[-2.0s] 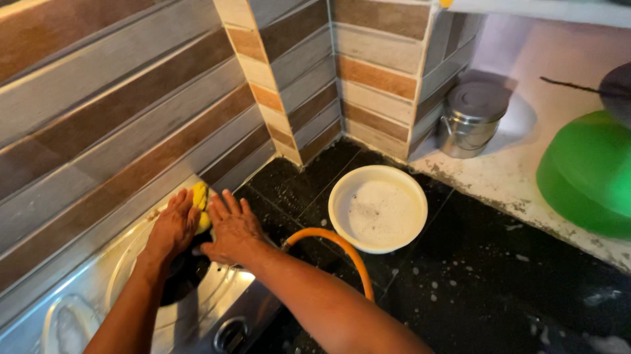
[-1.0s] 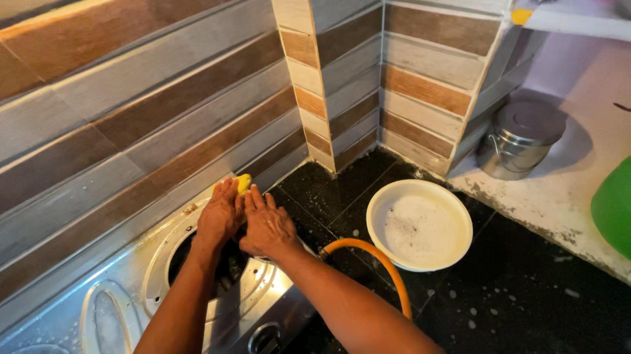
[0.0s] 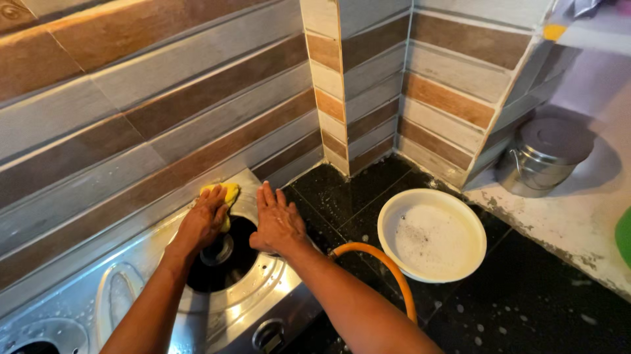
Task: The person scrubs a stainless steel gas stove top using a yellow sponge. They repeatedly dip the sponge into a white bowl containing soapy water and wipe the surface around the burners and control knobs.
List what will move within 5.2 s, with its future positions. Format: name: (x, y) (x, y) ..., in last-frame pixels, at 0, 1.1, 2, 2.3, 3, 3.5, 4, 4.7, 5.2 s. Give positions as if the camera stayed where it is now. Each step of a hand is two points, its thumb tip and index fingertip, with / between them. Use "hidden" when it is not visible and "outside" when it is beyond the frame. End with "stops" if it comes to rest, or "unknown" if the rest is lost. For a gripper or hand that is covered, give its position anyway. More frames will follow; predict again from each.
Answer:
yellow sponge: (224, 196) (212, 208) (190, 214) (190, 214) (190, 214) (190, 214) (190, 214) (226, 199) (260, 192)
left hand: (227, 207)/(226, 187) (189, 204)/(191, 201) (24, 330)/(37, 318) outside outside outside outside (228, 220)/(223, 198) (249, 211)/(250, 188)
right hand: (255, 240)/(263, 186) (229, 222)/(220, 195) (36, 324)/(29, 318) outside outside outside outside (257, 240)/(257, 216) (263, 227)/(270, 198)

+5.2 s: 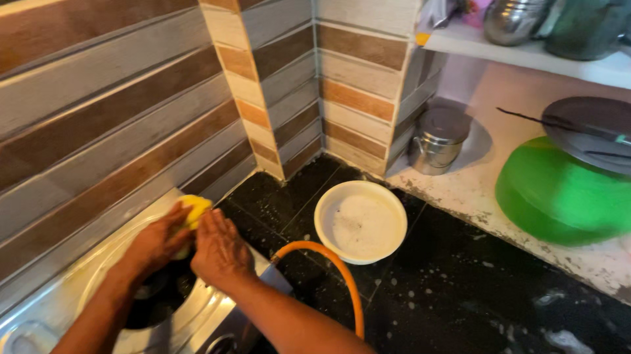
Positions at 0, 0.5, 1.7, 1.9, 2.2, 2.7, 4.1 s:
yellow sponge: (193, 209) (191, 223) (191, 225) (190, 224) (188, 220) (199, 230) (201, 249)
left hand: (183, 231)/(182, 207) (179, 240)/(186, 221) (178, 212)/(193, 225) (172, 220)/(189, 221) (178, 233)/(171, 225) (175, 232)/(183, 227) (182, 261)/(178, 250)
right hand: (199, 242)/(203, 214) (211, 240)/(211, 204) (183, 240)/(190, 205) (189, 244)/(183, 218) (194, 227)/(189, 211) (204, 236)/(195, 220) (199, 273)/(196, 265)

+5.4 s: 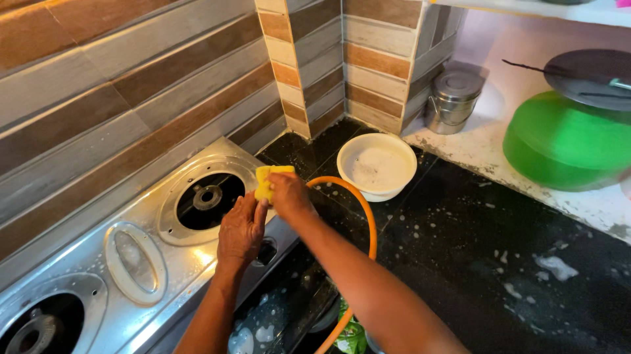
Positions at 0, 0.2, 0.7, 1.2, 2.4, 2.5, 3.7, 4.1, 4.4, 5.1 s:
yellow sponge: (270, 181) (270, 197) (281, 219) (290, 231) (280, 214) (275, 219) (284, 225) (274, 210) (266, 210) (255, 211)
left hand: (261, 200)/(255, 195) (259, 204)/(255, 197) (272, 215)/(271, 196) (281, 228)/(280, 200) (275, 226)/(278, 206) (273, 224)/(275, 205) (271, 210)/(274, 194) (264, 204)/(258, 188) (246, 197)/(249, 193) (222, 220)/(230, 214)
right hand: (267, 196)/(264, 188) (271, 210)/(265, 200) (290, 233)/(285, 221) (295, 237)/(298, 228) (285, 234)/(282, 216) (289, 230)/(286, 214) (286, 238)/(288, 223) (279, 226)/(275, 214) (273, 224)/(271, 211) (257, 219)/(257, 212)

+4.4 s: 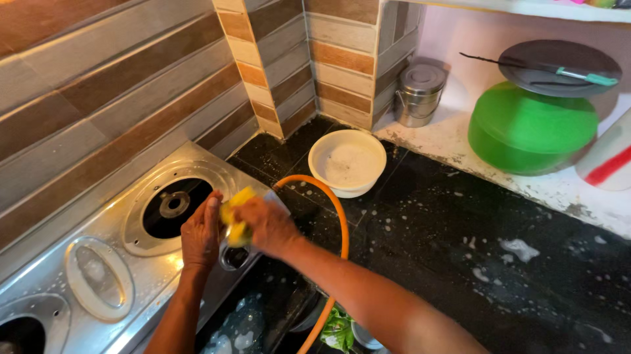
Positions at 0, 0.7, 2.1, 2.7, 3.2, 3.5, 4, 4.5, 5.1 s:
yellow sponge: (238, 213) (226, 214) (230, 195) (242, 180) (222, 214) (220, 211) (217, 193) (232, 172) (233, 185)
left hand: (215, 201)/(219, 197) (192, 227)/(201, 220) (196, 224)/(198, 220) (187, 214)/(204, 228) (201, 212)/(209, 228) (205, 207)/(209, 212) (204, 206)/(198, 193) (229, 194)/(217, 176) (212, 187)/(212, 181)
right hand: (246, 226)/(242, 214) (229, 222)/(229, 215) (227, 210)/(231, 204) (227, 209)/(232, 202) (229, 217)/(226, 213) (229, 211)/(226, 212) (227, 193)/(225, 188) (230, 195)/(228, 193) (233, 211)/(226, 206)

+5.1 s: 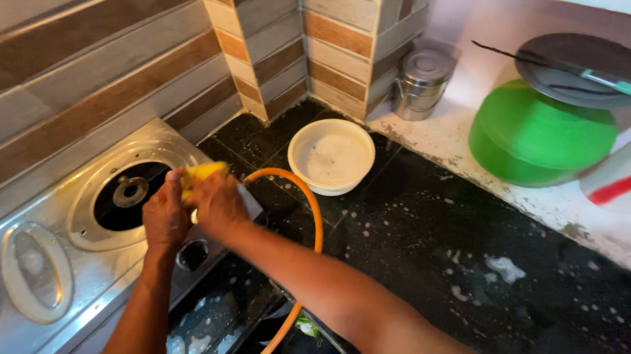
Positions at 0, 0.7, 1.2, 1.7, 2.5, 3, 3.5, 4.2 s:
yellow sponge: (200, 177) (245, 235) (212, 267) (251, 224) (224, 210) (213, 207) (259, 210) (262, 207)
left hand: (173, 180)/(177, 171) (223, 236)/(212, 203) (214, 231)/(211, 205) (217, 231)/(216, 197) (203, 196)/(211, 184) (203, 186)/(212, 174) (245, 187)/(240, 177) (256, 187)/(241, 186)
right hand: (197, 207)/(191, 200) (240, 241)/(249, 232) (220, 268)/(219, 259) (245, 227)/(253, 225) (232, 219)/(228, 204) (225, 222)/(223, 210) (264, 205)/(261, 199) (261, 198)/(253, 199)

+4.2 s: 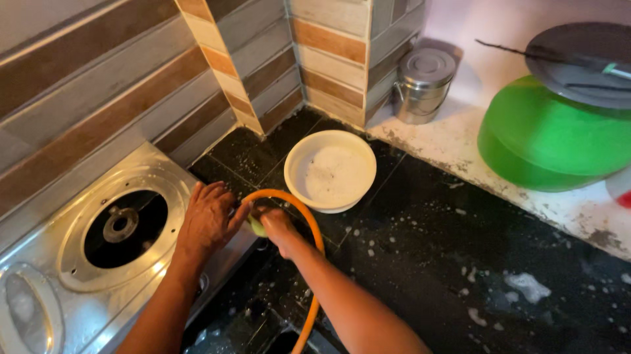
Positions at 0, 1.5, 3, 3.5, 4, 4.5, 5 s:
yellow sponge: (258, 222) (254, 222) (206, 196) (208, 198) (193, 184) (188, 178) (166, 157)
left hand: (248, 205)/(233, 205) (235, 190)/(220, 164) (186, 161)/(174, 158) (184, 155)/(182, 164) (188, 157)/(174, 157) (179, 151)/(163, 149) (156, 154)/(143, 144)
right hand: (257, 213)/(248, 213) (261, 218)/(255, 216) (213, 202)/(225, 206) (212, 203)/(226, 208) (203, 195)/(219, 202) (186, 174)/(197, 190) (160, 156)/(161, 165)

